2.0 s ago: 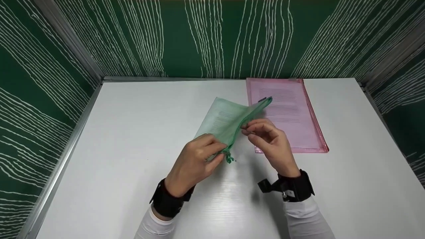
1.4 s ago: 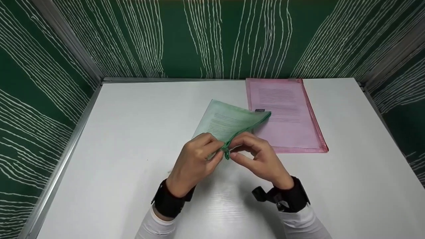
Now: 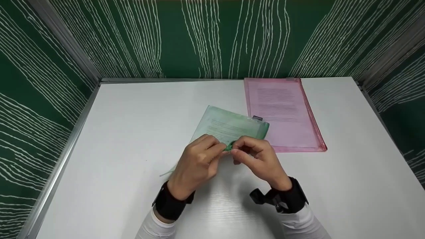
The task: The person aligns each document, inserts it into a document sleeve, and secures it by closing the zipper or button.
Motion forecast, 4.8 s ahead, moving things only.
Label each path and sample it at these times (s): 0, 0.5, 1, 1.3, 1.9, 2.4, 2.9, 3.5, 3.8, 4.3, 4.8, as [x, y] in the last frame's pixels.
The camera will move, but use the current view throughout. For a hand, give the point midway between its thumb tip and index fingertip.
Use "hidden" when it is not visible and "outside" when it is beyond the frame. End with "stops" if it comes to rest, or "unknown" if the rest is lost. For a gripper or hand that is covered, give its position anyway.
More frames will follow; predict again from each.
green zippered document sleeve with papers: [221, 133] [221, 134] [221, 135] [220, 136] [221, 137] [221, 138] [221, 139] [220, 140] [219, 141] [219, 141] [215, 143]
left hand: [235, 150] [234, 149] [232, 145] [232, 144] [231, 144] [228, 143] [227, 142] [225, 141] [225, 141] [223, 140] [218, 139]
right hand: [242, 152] [244, 151] [243, 149] [244, 148] [244, 147] [245, 146] [245, 145] [247, 143] [247, 142] stops

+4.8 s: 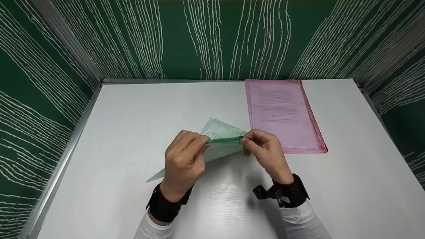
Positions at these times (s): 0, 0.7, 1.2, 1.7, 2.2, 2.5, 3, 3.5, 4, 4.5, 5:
left hand: [220, 140] [218, 140] [216, 139] [214, 139] [214, 139] [213, 140] [212, 140] [211, 140] [210, 140] [208, 139] [204, 138]
right hand: [251, 142] [253, 140] [254, 139] [255, 139] [255, 138] [256, 138] [258, 137] [259, 136] stops

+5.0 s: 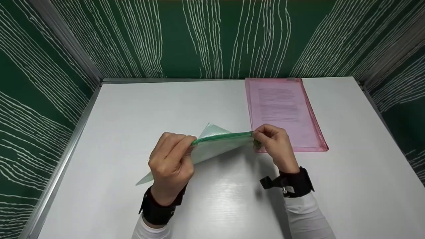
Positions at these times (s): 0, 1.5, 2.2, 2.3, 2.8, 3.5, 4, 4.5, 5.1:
left hand: [205, 138] [198, 137] [194, 138] [194, 138] [193, 138] [192, 139] [192, 140] [188, 140] [184, 142]
right hand: [262, 134] [266, 132] [268, 132] [268, 132] [269, 133] [271, 133] [273, 133] stops

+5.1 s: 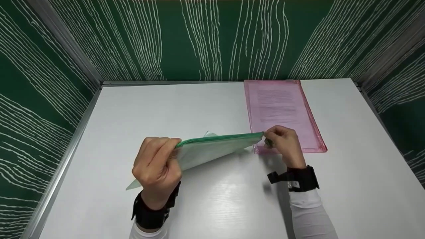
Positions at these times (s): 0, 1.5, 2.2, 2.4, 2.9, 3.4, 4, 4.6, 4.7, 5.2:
green zippered document sleeve with papers: [203, 150] [205, 149] [205, 149] [205, 149] [209, 148] [217, 151] [225, 146] [230, 144] [231, 142] [231, 136]
left hand: [182, 140] [190, 137] [196, 140] [200, 143] [219, 155] [248, 174] [253, 177] [220, 146] [211, 140] [200, 146]
right hand: [274, 133] [275, 133] [260, 138] [255, 139] [251, 135] [251, 137] [258, 134] [267, 127] [268, 126] [271, 121]

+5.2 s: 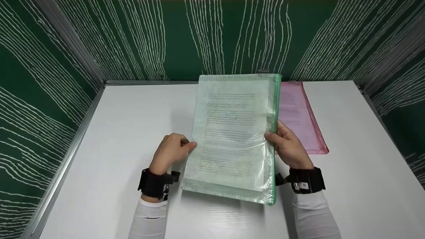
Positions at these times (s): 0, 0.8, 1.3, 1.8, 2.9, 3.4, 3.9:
green zippered document sleeve with papers: [233, 136] [224, 126] [216, 117] [213, 114] [214, 118] [215, 119] hidden
left hand: [202, 145] [196, 139] [190, 132] [188, 127] [194, 127] [195, 127] unknown
right hand: [273, 122] [268, 123] [264, 130] [259, 131] [255, 136] [255, 136] unknown

